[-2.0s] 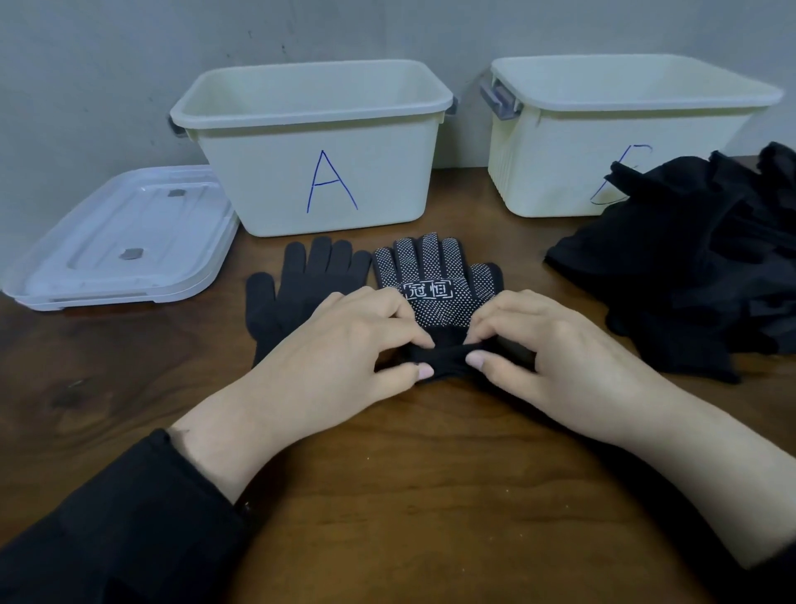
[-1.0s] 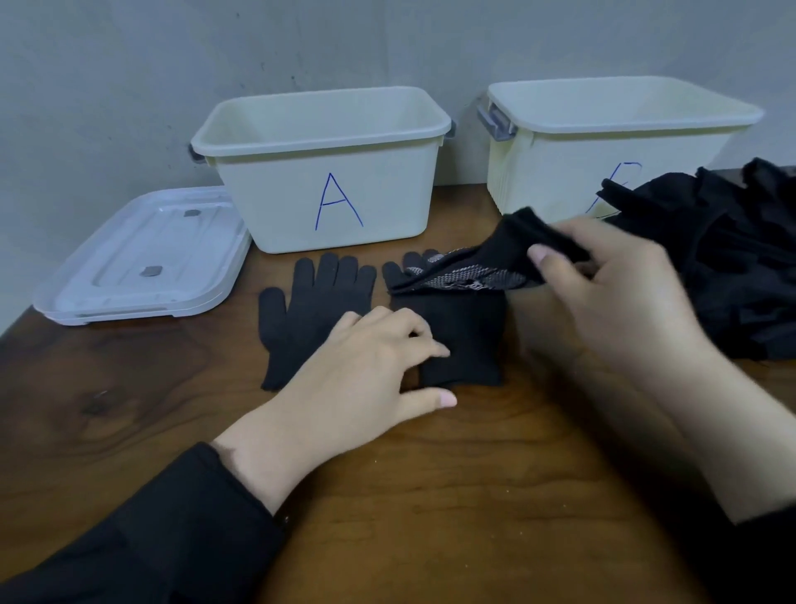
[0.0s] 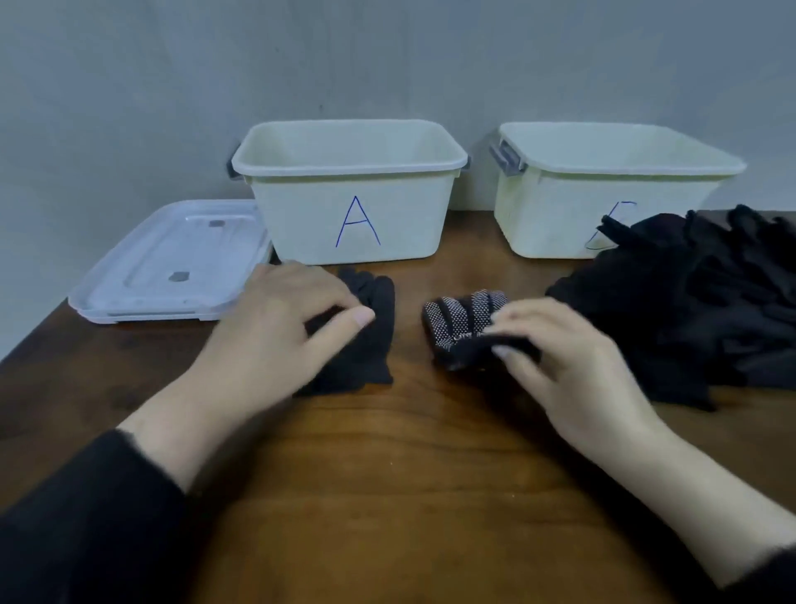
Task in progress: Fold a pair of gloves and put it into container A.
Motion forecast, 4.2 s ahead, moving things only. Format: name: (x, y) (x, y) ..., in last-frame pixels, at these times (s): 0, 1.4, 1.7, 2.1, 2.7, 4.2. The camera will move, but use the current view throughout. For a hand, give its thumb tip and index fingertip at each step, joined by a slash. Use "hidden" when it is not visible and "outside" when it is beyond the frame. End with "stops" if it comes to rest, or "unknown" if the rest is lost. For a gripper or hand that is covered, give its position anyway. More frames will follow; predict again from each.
black dotted work glove: (357, 339) (327, 323) stops
left hand: (367, 306)/(360, 321) (449, 397)/(449, 388) (458, 398)/(454, 394) (464, 372)/(448, 379) (448, 358)/(456, 340) (452, 332)/(454, 313)
right hand: (499, 347)/(485, 337) (489, 419)/(475, 404) (496, 420)/(484, 401) (499, 382)/(497, 382) (491, 360)/(480, 357) (494, 342)/(487, 328)

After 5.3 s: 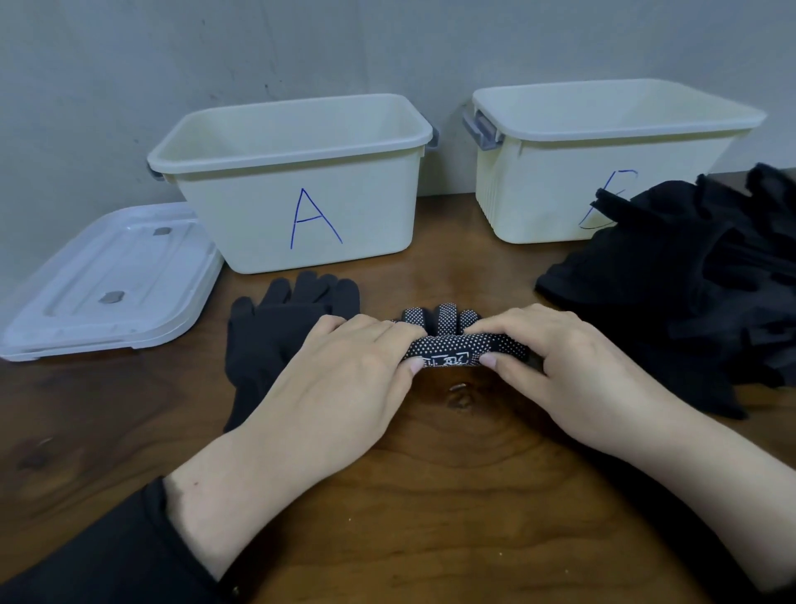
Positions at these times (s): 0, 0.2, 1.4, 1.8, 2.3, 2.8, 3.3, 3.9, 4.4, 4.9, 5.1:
pair of black dotted gloves: (448, 344) (454, 356) (472, 376) (458, 287) (334, 52) (292, 175) (257, 136) hidden hidden hidden hidden
black dotted work glove: (274, 339) (274, 339) (274, 339) (274, 339) (274, 339) (274, 339) (274, 339) (274, 339) (355, 287) (460, 178) (430, 327)
left hand: (421, 352)/(426, 331) (425, 342)/(437, 315) (322, 291)/(353, 277) (171, 180)/(211, 167) (166, 141)/(188, 123) (162, 136)/(194, 143) (161, 128)/(187, 147) (278, 328)/(287, 347) (234, 296)/(244, 311) (309, 395)/(276, 404) (305, 432)/(289, 409)
right hand: (481, 358)/(460, 331) (487, 355)/(469, 345) (446, 373)/(428, 356) (456, 280)/(440, 270) (333, 39)/(331, 48) (298, 171)/(315, 175) (248, 81)/(254, 95) (310, 404)/(308, 405) (415, 235)/(410, 243) (509, 99)/(504, 104) (439, 405)/(434, 392)

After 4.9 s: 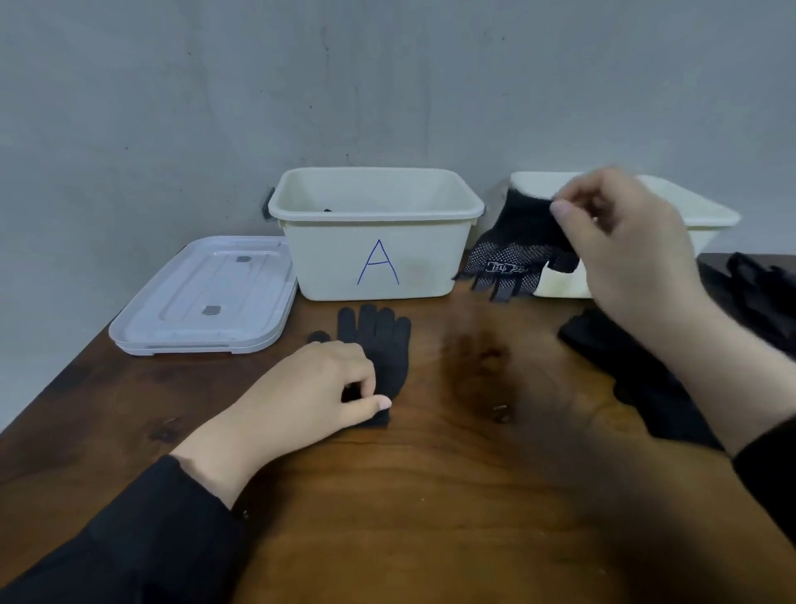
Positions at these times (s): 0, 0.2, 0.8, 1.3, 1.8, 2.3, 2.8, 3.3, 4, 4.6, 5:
black dotted work glove: (516, 247) (483, 356) (496, 366) (496, 366) (496, 366) (496, 366) (496, 366) (496, 366) hidden hidden hidden
black dotted work glove: (377, 351) (377, 351) (389, 337) (515, 335) (585, 310) (575, 300) (510, 303) (498, 364) (495, 366) (492, 368) (499, 367)
left hand: (390, 400)/(362, 405) (386, 429)/(370, 411) (392, 364)/(380, 372) (502, 335)/(520, 328) (466, 398)/(472, 380) (478, 389)/(482, 372) (430, 337)/(442, 332) (461, 345)/(470, 325) (457, 342)/(460, 319) (475, 359)/(464, 330) (491, 388)/(487, 359)
right hand: (562, 203)/(558, 206) (492, 416)/(487, 406) (470, 382)/(457, 384) (518, 344)/(499, 329) (621, 295)/(609, 284) (604, 225)/(593, 242) (529, 321)/(512, 316) (512, 418)/(489, 390) (536, 351)/(530, 334) (536, 354)/(526, 341) (540, 359)/(532, 356)

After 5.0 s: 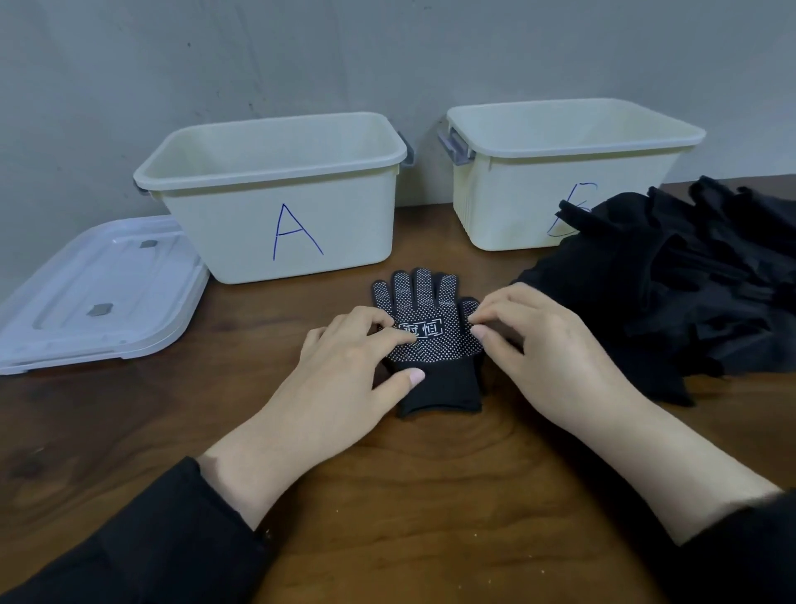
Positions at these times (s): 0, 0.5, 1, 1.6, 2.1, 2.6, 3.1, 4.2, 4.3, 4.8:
left hand: (421, 367)/(421, 331) (443, 412)/(442, 358) (425, 387)/(430, 378) (428, 346)/(421, 344) (412, 348)/(416, 324) (399, 362)/(427, 338) (411, 355)/(417, 349) (421, 368)/(423, 338) (418, 365)/(419, 331) (405, 345)/(412, 315)
right hand: (478, 326)/(471, 323) (454, 394)/(447, 372) (448, 392)/(444, 376) (446, 382)/(433, 317) (456, 348)/(459, 325) (455, 377)/(438, 339) (456, 346)/(443, 342) (450, 369)/(443, 338) (456, 371)/(445, 332) (461, 343)/(451, 318)

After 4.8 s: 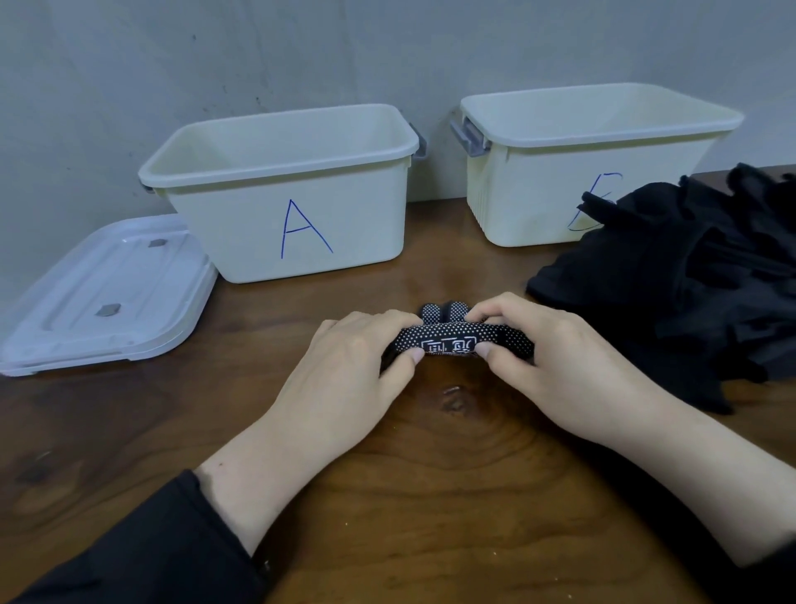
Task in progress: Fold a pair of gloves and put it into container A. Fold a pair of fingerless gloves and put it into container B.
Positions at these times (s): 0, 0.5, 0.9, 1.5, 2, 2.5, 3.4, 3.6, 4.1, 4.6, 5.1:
black dotted work glove: (450, 338) (454, 356) (465, 362) (435, 319) (302, 84) (304, 175) (310, 161) stops
black fingerless glove: (606, 262) (606, 262) (606, 262) (606, 262) (606, 262) (606, 262) (606, 262) (606, 262) (606, 262) (551, 277) (412, 323)
left hand: (418, 347)/(425, 315) (412, 333)/(419, 319) (409, 344)/(429, 326) (264, 229)/(283, 231) (180, 153)/(193, 144) (177, 149)/(195, 174) (451, 298)/(462, 278) (525, 297)/(533, 272) (573, 313)/(575, 284) (470, 274)/(484, 264) (400, 331)/(410, 311)
right hand: (477, 346)/(466, 318) (480, 335)/(463, 326) (451, 352)/(439, 330) (445, 314)/(429, 307) (317, 93)/(315, 95) (309, 173)/(333, 177) (503, 314)/(488, 300) (584, 302)/(573, 281) (652, 263)/(681, 223) (616, 277)/(593, 274) (460, 337)/(456, 323)

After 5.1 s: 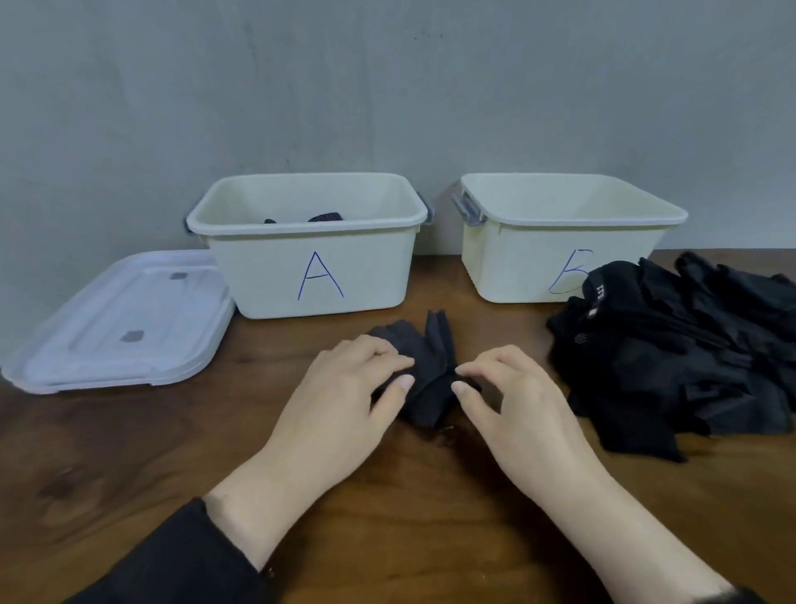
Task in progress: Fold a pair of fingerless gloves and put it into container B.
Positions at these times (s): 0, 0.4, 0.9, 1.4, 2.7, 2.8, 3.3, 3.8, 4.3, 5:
black fingerless glove: (420, 367) (391, 364) (397, 375) (397, 375) (397, 375) (397, 375) (397, 375) (397, 375) (397, 375) (373, 368)
black fingerless glove with 5.11 logo: hidden hidden hidden hidden (602, 278) (551, 309) (387, 325) (389, 355) (383, 353) (388, 406)
left hand: (408, 373)/(414, 356) (400, 382)/(388, 394) (409, 396)/(407, 373) (506, 391)/(499, 378) (520, 306)/(500, 275) (491, 305)/(490, 282) (347, 291)/(346, 278) (400, 394)/(402, 366) (411, 423)/(400, 364) (381, 368)/(364, 312)
right hand: (457, 381)/(453, 369) (429, 405)/(411, 397) (437, 391)/(422, 379) (565, 330)/(550, 329) (676, 246)/(634, 258) (613, 272)/(576, 291) (435, 299)/(431, 306) (450, 355)/(443, 360) (407, 364)/(424, 383) (425, 377)/(403, 367)

